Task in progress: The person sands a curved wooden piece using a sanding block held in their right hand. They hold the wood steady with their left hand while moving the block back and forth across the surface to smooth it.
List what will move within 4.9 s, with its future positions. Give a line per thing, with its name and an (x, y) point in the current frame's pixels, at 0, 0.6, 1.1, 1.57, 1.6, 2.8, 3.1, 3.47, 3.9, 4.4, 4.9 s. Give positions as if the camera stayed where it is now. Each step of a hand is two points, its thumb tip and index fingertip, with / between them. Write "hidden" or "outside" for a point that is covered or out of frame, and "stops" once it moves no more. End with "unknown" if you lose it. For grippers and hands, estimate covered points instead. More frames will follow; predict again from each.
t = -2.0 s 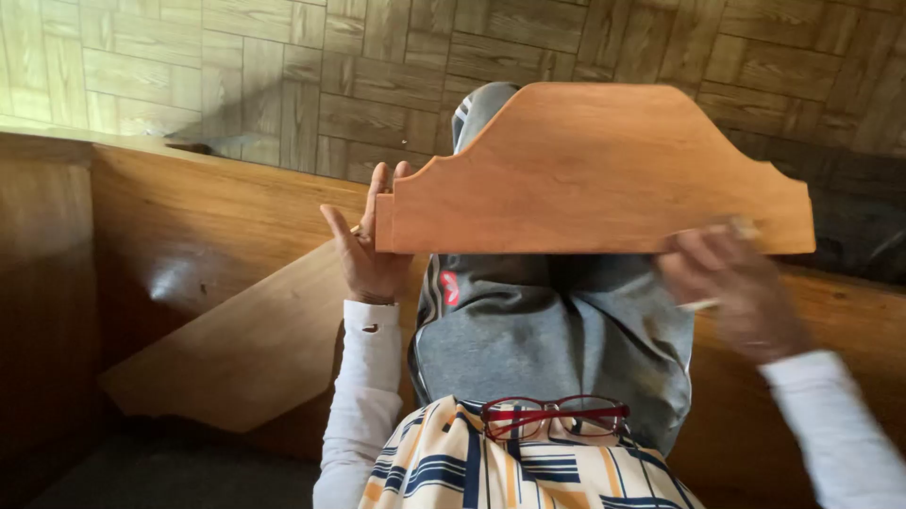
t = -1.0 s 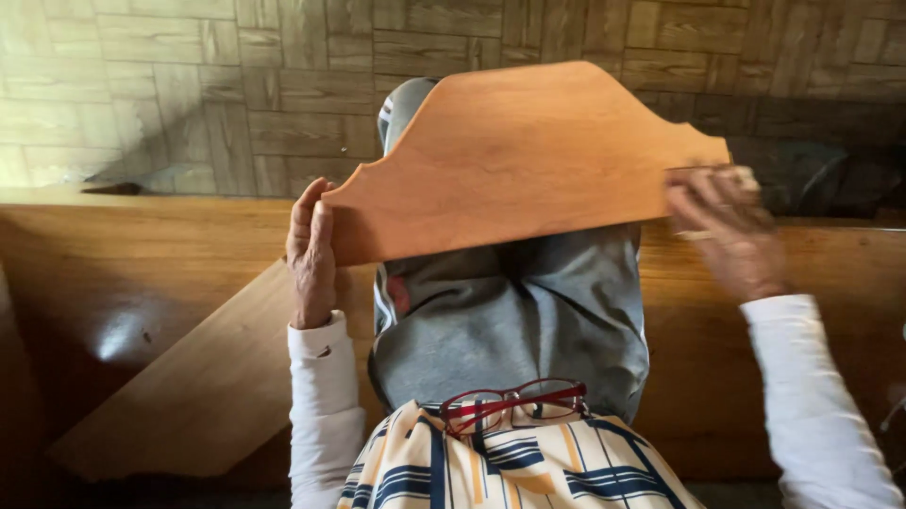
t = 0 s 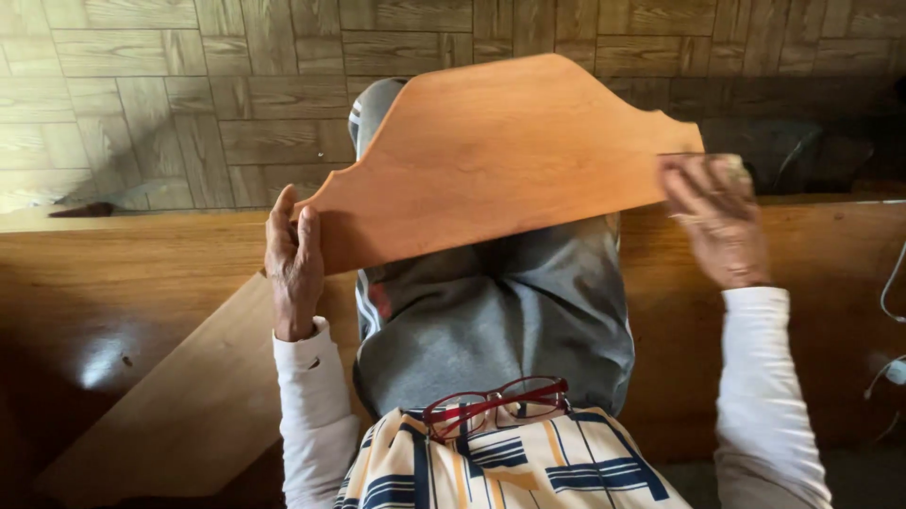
sanding block with brown sandpaper: (704, 187) (303, 255) (706, 179) (343, 222) (323, 223) (316, 222) (553, 116) (695, 148) (417, 129) (585, 88) (400, 115)
left hand: (306, 214)/(287, 191) (185, 263)/(223, 225) (395, 215)/(350, 175) (282, 264)/(250, 240) (273, 269)/(242, 245) (296, 246)/(242, 209) (429, 197)/(378, 153) (447, 188)/(398, 144) (424, 178)/(374, 143) (428, 182)/(382, 142) (415, 185)/(360, 144)
right hand: (676, 201)/(670, 175) (328, 280)/(289, 285) (680, 200)/(673, 172) (362, 244)/(304, 240) (337, 252)/(280, 247) (301, 292)/(274, 240) (520, 156)/(496, 129) (659, 159)/(665, 119) (401, 169)/(377, 127) (553, 105)/(561, 64) (420, 154)/(361, 109)

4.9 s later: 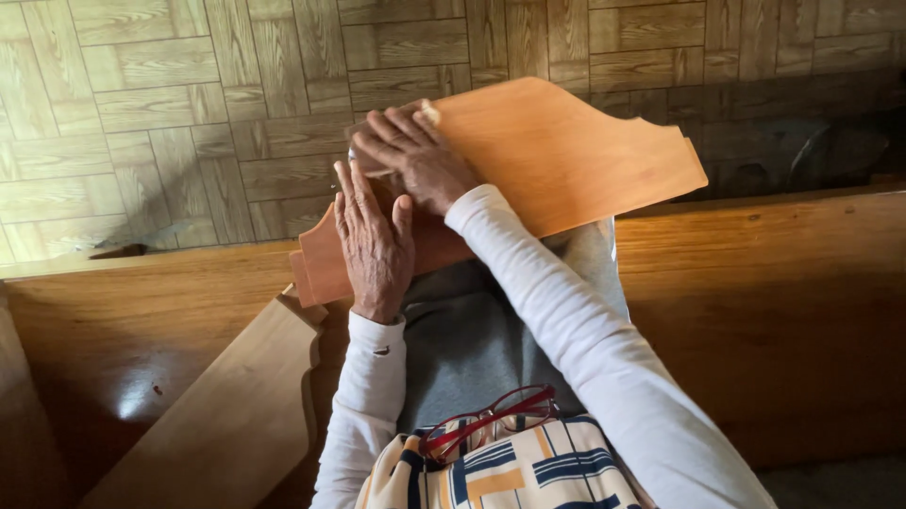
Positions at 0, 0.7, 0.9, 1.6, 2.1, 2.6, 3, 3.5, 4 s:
sanding block with brown sandpaper: (394, 139) (518, 140) (389, 195) (650, 152) (406, 205) (682, 159) (501, 195) (650, 153) (670, 157)
left hand: (406, 201)/(354, 167) (365, 242)/(325, 210) (355, 243)/(313, 213) (401, 219)/(365, 186) (382, 230)/(344, 197) (386, 236)/(353, 203) (383, 235)/(346, 204) (413, 233)/(364, 198) (541, 239)/(513, 181)
right hand: (415, 173)/(357, 136) (482, 166)/(471, 132) (374, 222)/(347, 196) (611, 153)/(618, 122) (380, 241)/(363, 207) (646, 172)/(654, 136) (471, 235)/(464, 192) (605, 163)/(610, 134) (626, 173)/(638, 136)

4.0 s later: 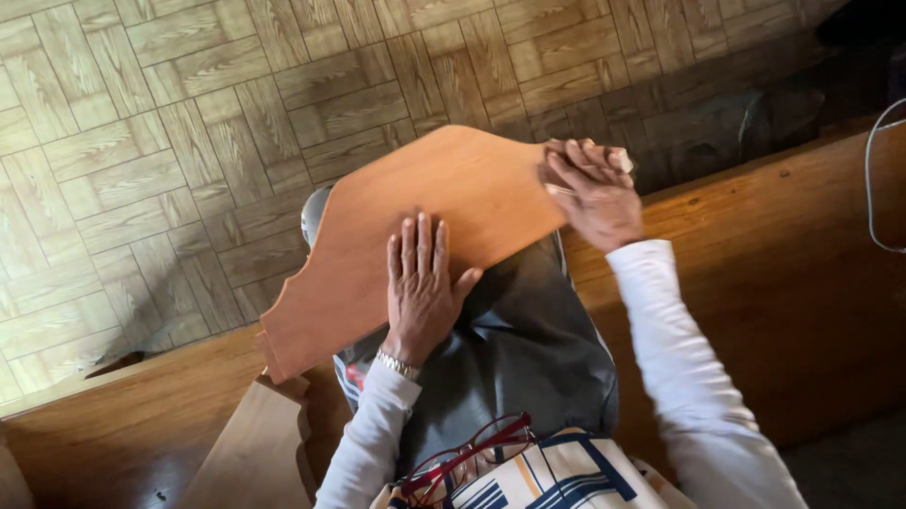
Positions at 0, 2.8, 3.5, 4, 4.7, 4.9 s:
sanding block with brown sandpaper: (586, 170) (443, 288) (366, 289) (447, 227) (404, 252) (391, 266)
right hand: (552, 192)/(552, 157) (444, 316)/(413, 299) (370, 335)/(335, 306) (479, 226)/(455, 191) (547, 149)/(555, 129) (550, 150)/(556, 132)

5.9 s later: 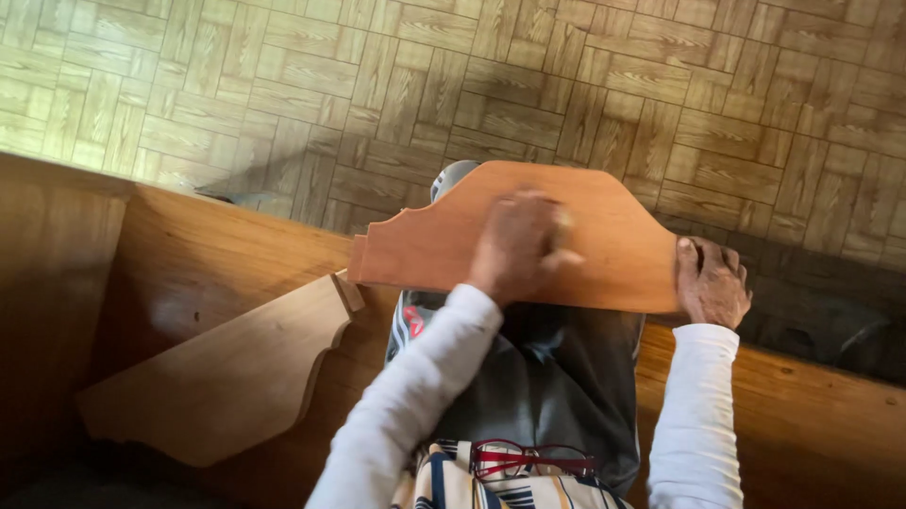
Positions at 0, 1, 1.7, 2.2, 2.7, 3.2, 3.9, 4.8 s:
sanding block with brown sandpaper: (529, 226) (485, 221) (620, 243) (490, 205) (651, 246) (497, 184) (480, 211) (519, 243)
left hand: (588, 263)/(549, 239) (521, 248)/(508, 195) (655, 277)/(634, 216) (519, 220)/(503, 170) (679, 269)/(670, 216) (533, 196)/(502, 153) (506, 216)/(473, 168) (541, 253)/(524, 229)
right hand: (687, 243)/(691, 243) (686, 244)/(692, 244) (691, 242)/(695, 244) (685, 243)/(692, 244) (702, 249)/(704, 254) (692, 245)/(693, 251) (698, 247)/(695, 250) (704, 250)/(705, 251)

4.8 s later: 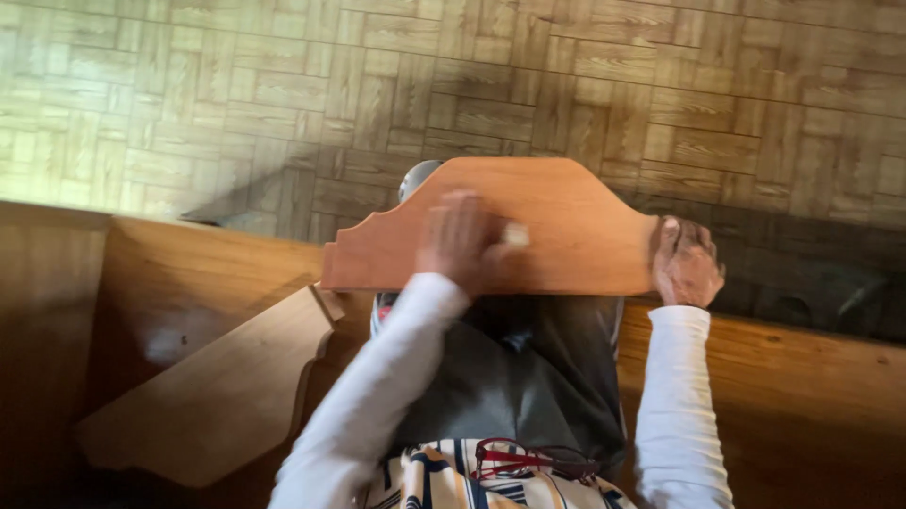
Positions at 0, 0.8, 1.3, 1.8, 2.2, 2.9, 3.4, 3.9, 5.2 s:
curved orange-brown wooden panel: (507, 232) (515, 232) (503, 231) (513, 232) (506, 232) (513, 236) (516, 237) (532, 229) (524, 226)
sanding block with brown sandpaper: (484, 236) (650, 252) (416, 267) (508, 268) (409, 264) (527, 260) (386, 258) (515, 256) (382, 244)
left hand: (507, 244)/(488, 221) (675, 281)/(674, 234) (434, 275)/(413, 246) (534, 279)/(503, 232) (435, 271)/(405, 230) (549, 276)/(533, 227) (416, 262)/(374, 224) (545, 266)/(514, 222) (411, 243)/(362, 209)
right hand: (672, 224)/(676, 226) (716, 215)/(684, 210) (684, 222)/(666, 214) (685, 220)/(670, 214) (659, 223)/(672, 231) (670, 232)/(675, 232) (676, 224)/(685, 230) (683, 217)/(696, 225) (675, 227)/(689, 233)

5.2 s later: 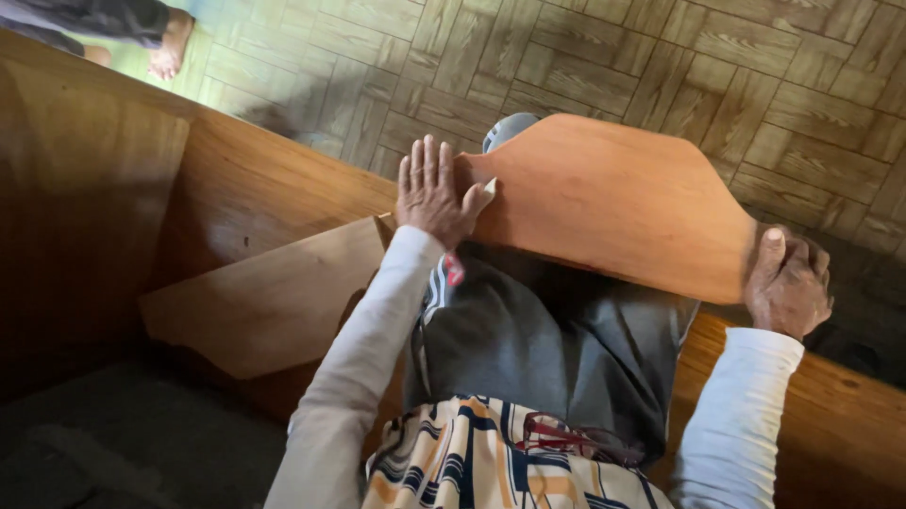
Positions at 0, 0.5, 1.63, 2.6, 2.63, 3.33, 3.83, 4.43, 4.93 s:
sanding block with brown sandpaper: (456, 187) (593, 215) (534, 236) (522, 231) (504, 228) (455, 230) (585, 259) (450, 214) (736, 264)
left hand: (485, 191)/(444, 146) (626, 223)/(602, 165) (549, 230)/(540, 177) (432, 178)/(437, 175) (433, 180)/(437, 175) (380, 174)/(436, 169) (437, 184)/(441, 176) (398, 169)/(437, 174) (433, 174)/(443, 171)
right hand: (777, 235)/(788, 246) (780, 240)/(789, 245) (542, 236)/(534, 192) (469, 272)/(468, 215) (455, 270)/(453, 212) (421, 281)/(412, 221) (548, 298)/(546, 245) (426, 259)/(410, 209) (684, 284)/(682, 252)

